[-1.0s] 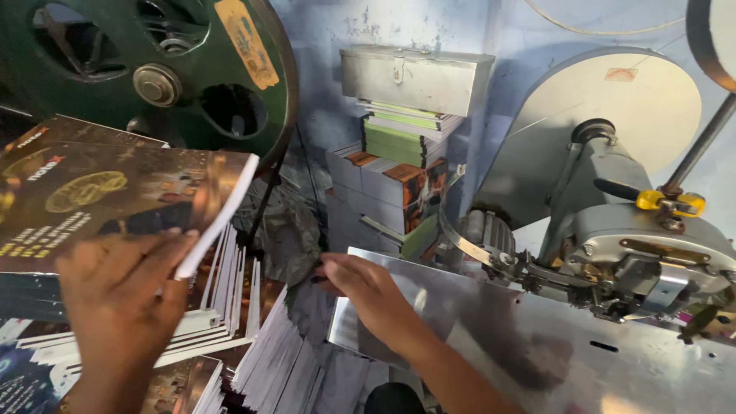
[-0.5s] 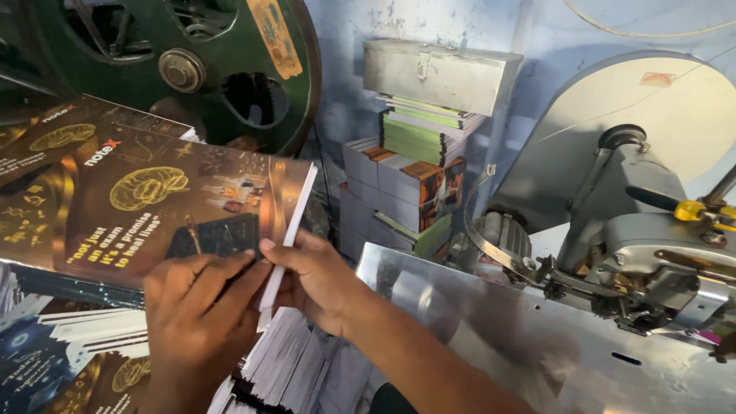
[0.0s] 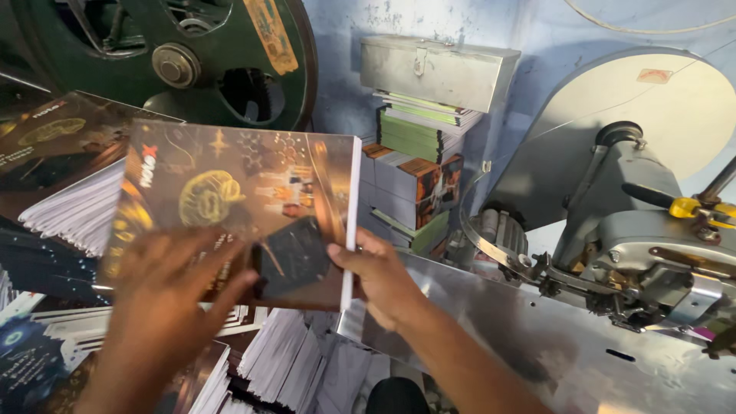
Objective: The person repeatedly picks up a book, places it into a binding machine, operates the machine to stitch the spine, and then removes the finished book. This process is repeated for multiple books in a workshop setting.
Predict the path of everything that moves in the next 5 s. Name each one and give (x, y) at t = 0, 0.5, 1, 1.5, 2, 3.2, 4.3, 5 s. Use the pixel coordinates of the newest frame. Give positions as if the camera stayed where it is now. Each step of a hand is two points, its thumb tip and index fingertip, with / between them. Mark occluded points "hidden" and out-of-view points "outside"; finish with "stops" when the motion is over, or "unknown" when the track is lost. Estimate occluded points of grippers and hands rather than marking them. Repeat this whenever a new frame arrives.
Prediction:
brown noteX notebook: (236, 213) (293, 263) (310, 270) (334, 273) (339, 265) (323, 278) (371, 287) (382, 305)
left hand: (253, 284)/(236, 242) (272, 225)/(276, 177) (290, 232)/(289, 197) (277, 241)/(266, 220) (247, 277)/(252, 261) (214, 290)/(237, 289) (294, 237)/(293, 229) (327, 244)/(325, 238)
right hand: (335, 251)/(327, 235) (389, 282)/(374, 273) (406, 286)/(391, 269) (421, 288)/(409, 272) (433, 286)/(422, 268) (430, 333)/(415, 320) (448, 284)/(441, 286) (453, 282)/(459, 313)

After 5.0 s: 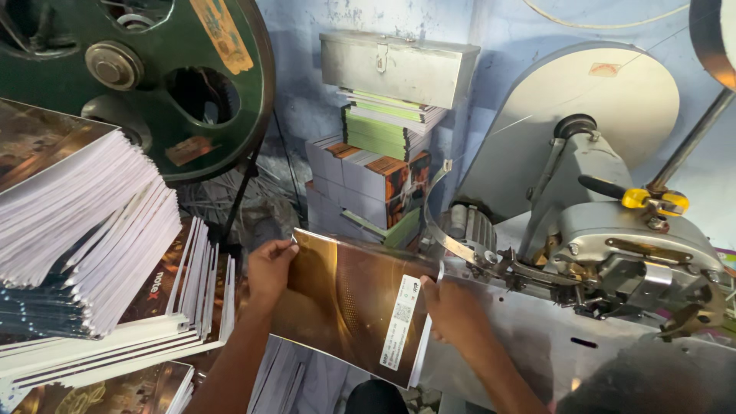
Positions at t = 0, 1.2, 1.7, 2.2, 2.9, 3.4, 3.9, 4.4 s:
brown noteX notebook: (354, 307) (422, 328) (479, 345) (494, 351) (501, 355) (516, 358) (522, 363) (536, 364)
left hand: (296, 247)/(293, 241) (360, 262)/(357, 236) (403, 278)/(406, 249) (419, 286)/(418, 254) (425, 289)/(429, 260) (441, 291)/(444, 263) (444, 294)/(449, 267) (458, 301)/(465, 281)
right hand: (423, 280)/(431, 310) (509, 301)/(512, 318) (570, 320)/(573, 335) (586, 324)/(592, 350) (597, 327)/(604, 349) (615, 341)/(618, 312) (623, 344)/(628, 314) (638, 347)/(649, 320)

